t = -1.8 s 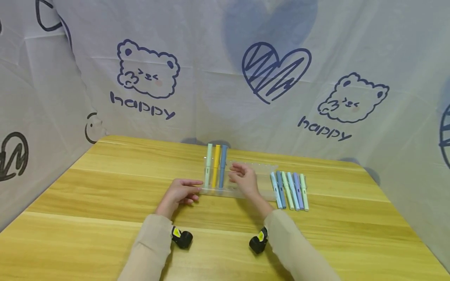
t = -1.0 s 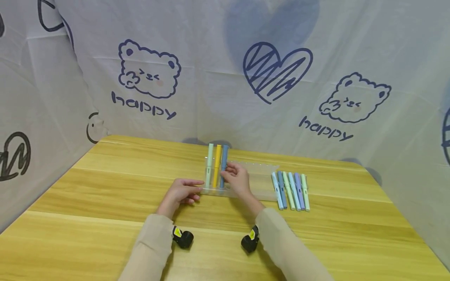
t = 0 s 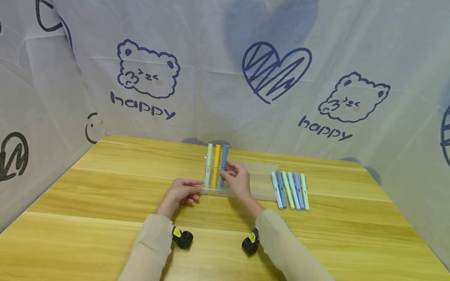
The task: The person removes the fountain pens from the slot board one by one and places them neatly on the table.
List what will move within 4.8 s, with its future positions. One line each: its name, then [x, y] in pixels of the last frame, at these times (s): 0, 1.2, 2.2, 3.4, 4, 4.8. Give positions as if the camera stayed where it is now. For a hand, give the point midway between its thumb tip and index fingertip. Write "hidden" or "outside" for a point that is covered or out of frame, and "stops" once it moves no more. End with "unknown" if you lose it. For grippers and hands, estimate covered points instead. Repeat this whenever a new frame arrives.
dark blue fountain pen: [224, 165] [227, 162] [235, 168] [257, 174] [269, 179] [292, 180]
right hand: [221, 165] [225, 160] [234, 164] [253, 170] [265, 175] [286, 176]

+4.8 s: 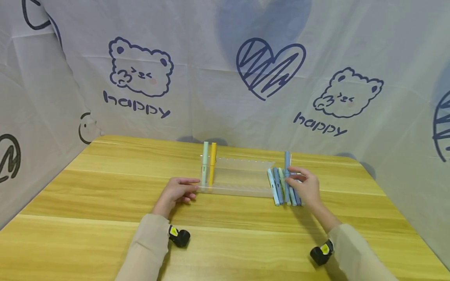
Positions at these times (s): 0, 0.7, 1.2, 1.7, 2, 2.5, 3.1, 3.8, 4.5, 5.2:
dark blue fountain pen: [288, 176] [305, 176] [308, 184] [307, 187] stops
right hand: [282, 172] [298, 171] [302, 178] [302, 182] [302, 182] [300, 175] [287, 169] [265, 166] [243, 169] [226, 170]

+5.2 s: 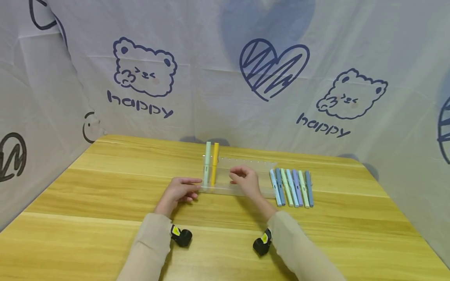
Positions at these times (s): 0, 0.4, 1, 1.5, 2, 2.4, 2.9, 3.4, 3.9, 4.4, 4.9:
yellow fountain pen: [215, 165] [215, 165] [215, 165] [214, 165] [215, 164] [215, 164] [218, 161] [223, 161] [234, 162] [247, 164] [261, 166]
right hand: [229, 171] [222, 169] [216, 168] [213, 168] [212, 168] [212, 167] [215, 162] [219, 162] [230, 162] [241, 164] [255, 166]

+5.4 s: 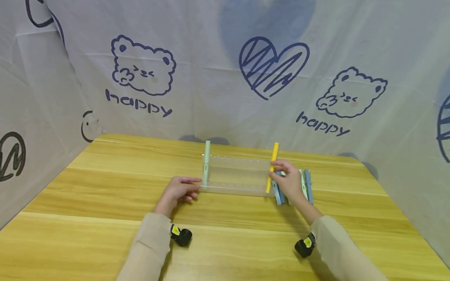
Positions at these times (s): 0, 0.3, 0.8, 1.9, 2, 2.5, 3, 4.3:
yellow fountain pen: [272, 168] [279, 170] [293, 173] [312, 174] [313, 175] [315, 180] [314, 186] [314, 187]
right hand: [266, 167] [273, 169] [285, 171] [305, 170] [307, 171] [309, 176] [307, 182] [305, 175]

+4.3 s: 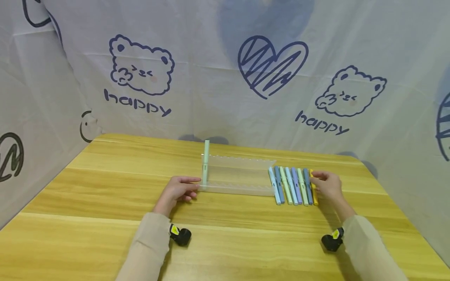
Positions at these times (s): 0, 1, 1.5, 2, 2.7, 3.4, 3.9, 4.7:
right hand: [305, 174] [288, 172] [277, 169] [264, 168] [242, 167] [226, 164] [217, 164] [208, 165]

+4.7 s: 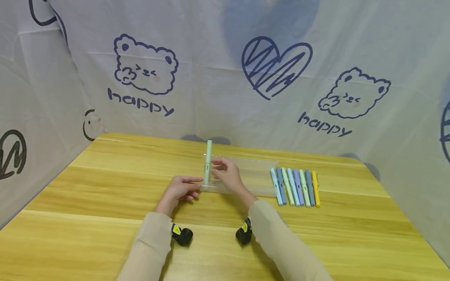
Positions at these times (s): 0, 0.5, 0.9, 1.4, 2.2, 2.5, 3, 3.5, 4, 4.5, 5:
pale green fountain pen: [208, 162] [208, 163] [209, 163] [211, 161] [220, 159] [223, 160] [229, 166] [234, 167] [243, 171] [255, 174] [265, 178]
right hand: [210, 165] [208, 163] [208, 163] [211, 160] [218, 157] [223, 159] [229, 161] [233, 161] [240, 165] [251, 169] [261, 172]

